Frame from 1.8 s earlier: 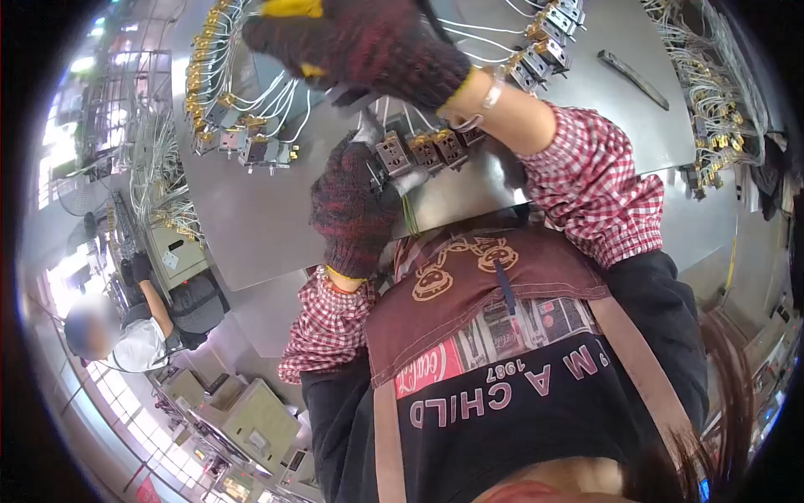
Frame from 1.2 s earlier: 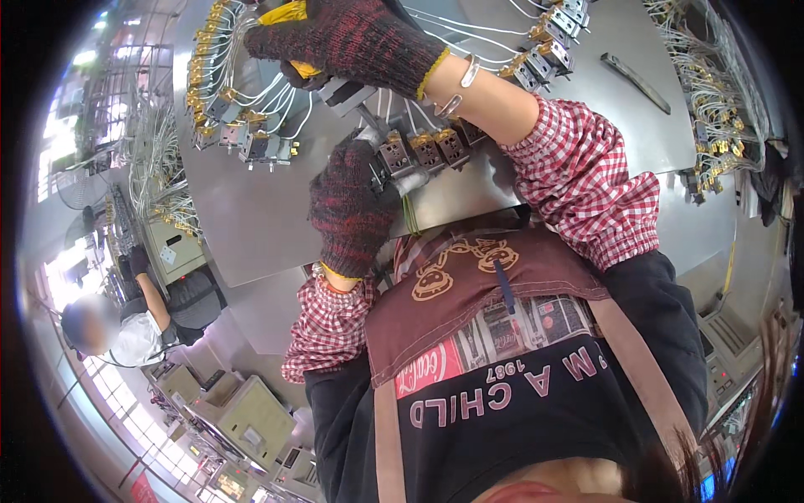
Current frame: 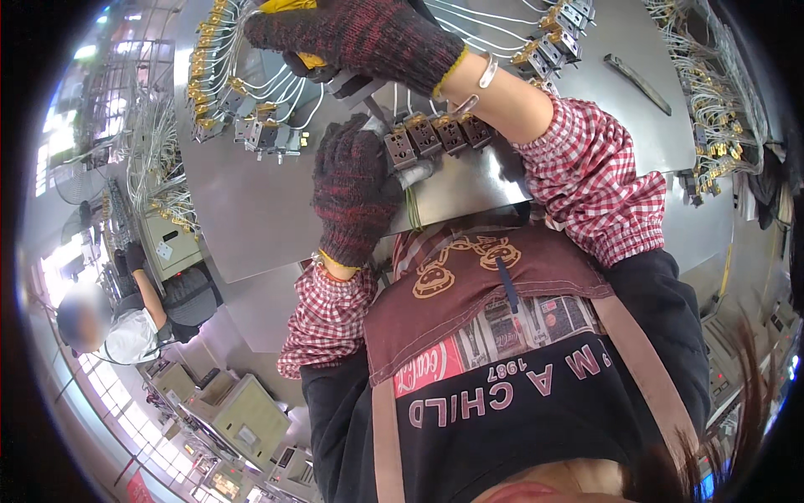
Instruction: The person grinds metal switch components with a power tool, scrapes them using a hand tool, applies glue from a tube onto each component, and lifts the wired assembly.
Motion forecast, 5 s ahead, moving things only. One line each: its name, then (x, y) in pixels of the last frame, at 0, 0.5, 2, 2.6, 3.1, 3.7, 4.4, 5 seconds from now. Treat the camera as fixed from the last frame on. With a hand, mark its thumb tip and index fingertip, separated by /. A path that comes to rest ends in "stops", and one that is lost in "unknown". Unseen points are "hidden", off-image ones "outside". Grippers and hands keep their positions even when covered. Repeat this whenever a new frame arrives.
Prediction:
yellow and black power tool: (323, 53) (335, 50) (337, 50) (355, 43) (538, 120) (590, 19) (469, 18) (361, 33)
wired bundle of metal switch components: (371, 60) (375, 58) (372, 58) (367, 61) (364, 31) (352, 31) (363, 39) (359, 57)
left hand: (420, 167)/(380, 118) (422, 167)/(388, 115) (420, 175)/(388, 119) (410, 178)/(372, 122) (474, 165)/(428, 127) (337, 182)/(296, 123) (399, 172)/(368, 104) (431, 173)/(381, 119)
right hand: (255, 34)/outside (273, 14)/outside (265, 18)/outside outside (498, 130)/(487, 87) outside outside outside

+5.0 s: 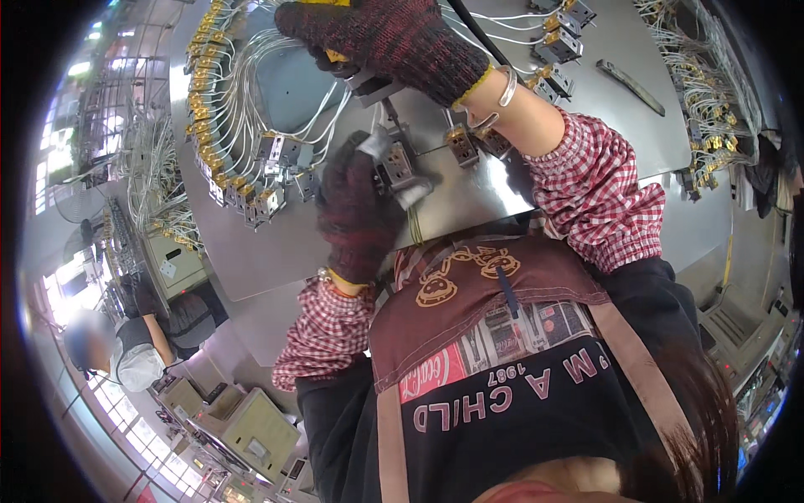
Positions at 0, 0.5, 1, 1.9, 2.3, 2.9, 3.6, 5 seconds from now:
yellow and black power tool: (352, 53) (332, 68) (372, 52) (334, 62) (332, 65) (346, 59) (336, 59) (323, 71)
left hand: (430, 188)/(378, 137) (437, 190)/(388, 144) (401, 200)/(358, 143) (426, 185)/(386, 138) (435, 191)/(391, 142) (349, 180)/(281, 135) (340, 199)/(327, 133) (423, 186)/(379, 137)
right hand: (289, 14)/outside (272, 39)/(284, 41) (306, 3)/outside (262, 25)/(282, 28) (262, 35)/outside (283, 18)/outside (271, 18)/outside (257, 30)/outside

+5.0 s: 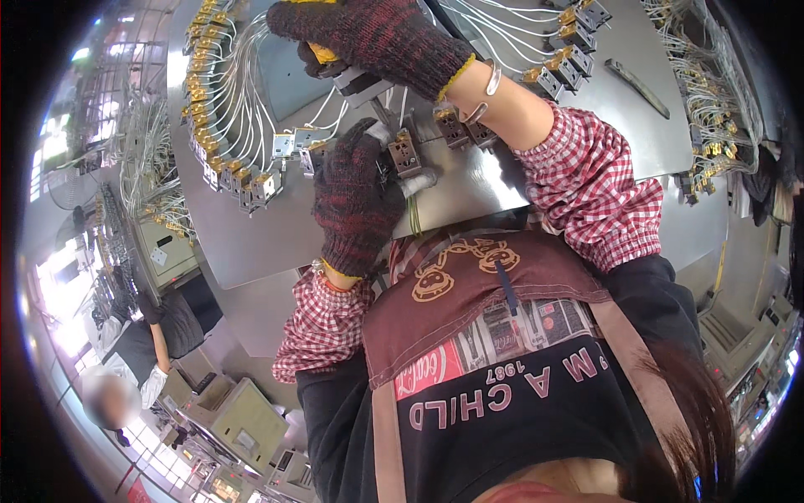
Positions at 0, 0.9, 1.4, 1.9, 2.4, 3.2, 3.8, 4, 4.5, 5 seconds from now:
yellow and black power tool: (337, 54) (349, 47) (339, 59) (348, 58) (394, 53) (338, 59) (339, 56) (352, 45) (371, 25) (347, 27)
wired bundle of metal switch components: (358, 73) (364, 70) (366, 76) (363, 73) (367, 72) (365, 73) (362, 64) (366, 61) (350, 20) (371, 21)
left hand: (428, 178)/(387, 126) (435, 169)/(392, 118) (439, 183)/(392, 141) (361, 173)/(325, 127) (399, 176)/(362, 123) (428, 178)/(389, 129) (426, 184)/(387, 139) (389, 177)/(344, 131) (411, 177)/(390, 113) (416, 180)/(371, 121)
right hand: (274, 6)/outside outside (263, 22)/outside outside (311, 26)/outside (240, 31)/outside (273, 14)/outside (290, 3)/outside (303, 36)/outside (263, 13)/outside

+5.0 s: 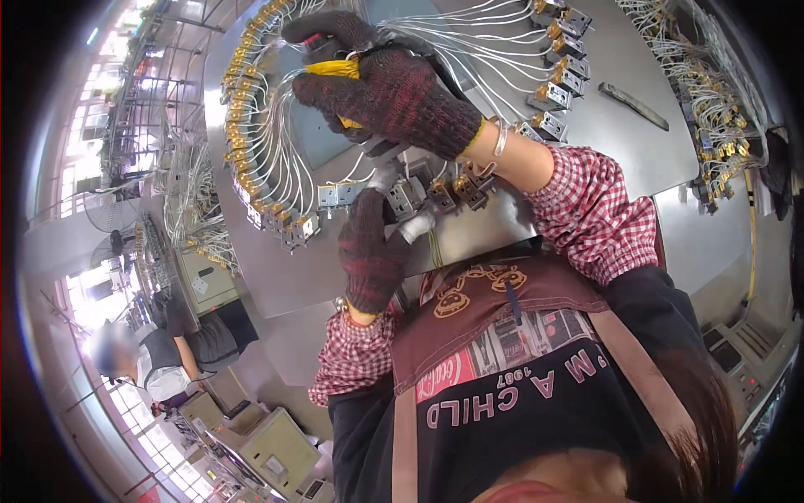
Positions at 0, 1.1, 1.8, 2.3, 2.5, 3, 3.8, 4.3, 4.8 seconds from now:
yellow and black power tool: (354, 98) (350, 113) (360, 120) (354, 109) (339, 122) (352, 117) (381, 112) (348, 119) (359, 109)
wired bundle of metal switch components: (374, 88) (372, 114) (371, 118) (376, 117) (377, 120) (377, 123) (377, 123) (377, 122) (372, 128)
left hand: (431, 219)/(388, 170) (383, 221)/(337, 175) (425, 218)/(390, 174) (444, 215)/(398, 172) (441, 217)/(402, 177) (444, 217)/(404, 178) (431, 220)/(390, 171) (442, 215)/(402, 171) (447, 217)/(402, 175)
right hand: (287, 93)/(291, 40) (295, 79)/(294, 43) (298, 130)/(282, 73) (293, 84)/(287, 36) (281, 99)/(279, 61) (291, 87)/(295, 50) (320, 92)/(299, 54) (290, 93)/(291, 60) (298, 82)/(310, 79)

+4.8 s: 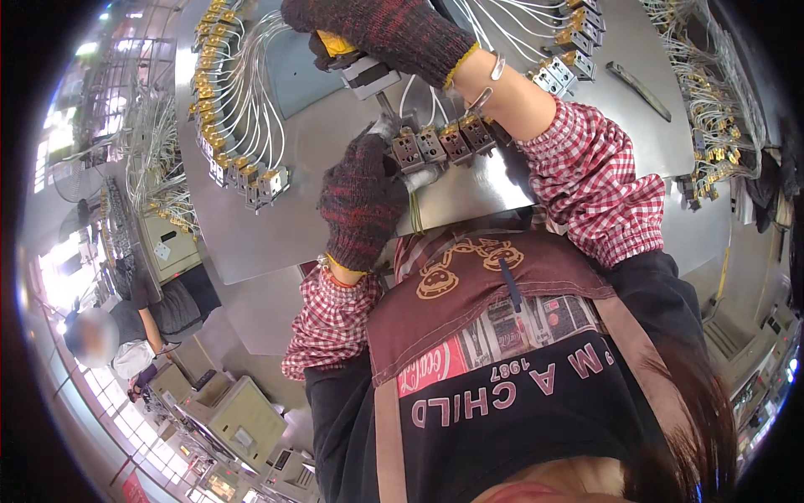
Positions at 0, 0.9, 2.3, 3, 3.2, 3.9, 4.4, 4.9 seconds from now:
yellow and black power tool: (349, 48) (607, 83) hidden hidden hidden hidden hidden hidden
flat metal scraper tool: (641, 91) (641, 91) (641, 91) (619, 61) outside outside outside (585, 2)
wired bundle of metal switch components: (364, 65) (382, 31) outside outside outside outside outside outside
left hand: (433, 177)/(387, 127) (439, 197)/(399, 171) (378, 12)/(379, 4) outside outside outside outside outside
right hand: (285, 11)/(298, 14) (594, 63)/(567, 36) (560, 157)/(568, 150) (625, 52)/(635, 54) (618, 8)/outside outside outside/(584, 2) (602, 20)/outside

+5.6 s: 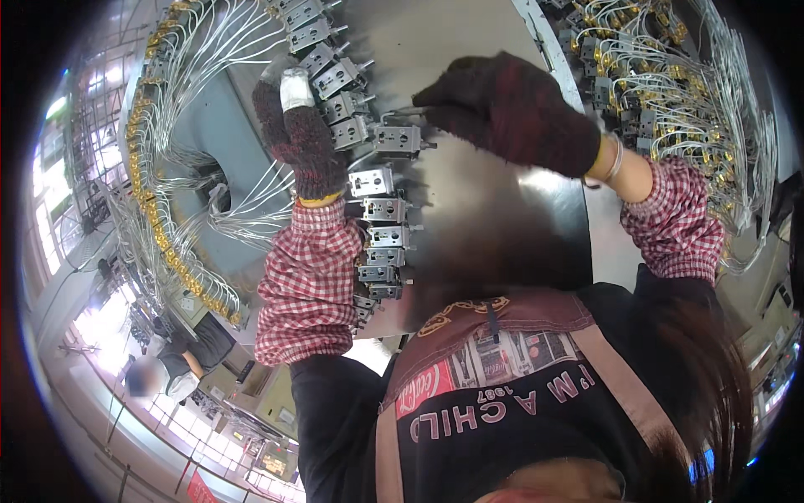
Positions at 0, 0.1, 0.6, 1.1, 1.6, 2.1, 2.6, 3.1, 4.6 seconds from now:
flat metal scraper tool: (408, 112) (415, 108) (449, 130) (428, 127) (427, 127) (444, 160) (441, 164) (429, 173) (421, 170)
wired bundle of metal switch components: (258, 163) (257, 170) (255, 169) (256, 179) (254, 178) (255, 180) (256, 180) (255, 171) (263, 242)
left hand: (287, 81)/(288, 60) (286, 94)/(288, 68) (294, 80)/(282, 64) (290, 78)/(288, 60) (285, 74)/(281, 56) (286, 74)/(277, 58) (289, 64)/(272, 51) (290, 43)/(274, 34) (353, 249)/(350, 211)
right hand: (436, 117)/(423, 90) (444, 122)/(429, 101) (489, 163)/(477, 140) (450, 189)/(449, 171) (454, 185)/(445, 160) (467, 216)/(454, 191) (468, 233)/(457, 208) (456, 247)/(443, 230) (428, 281)/(426, 257)

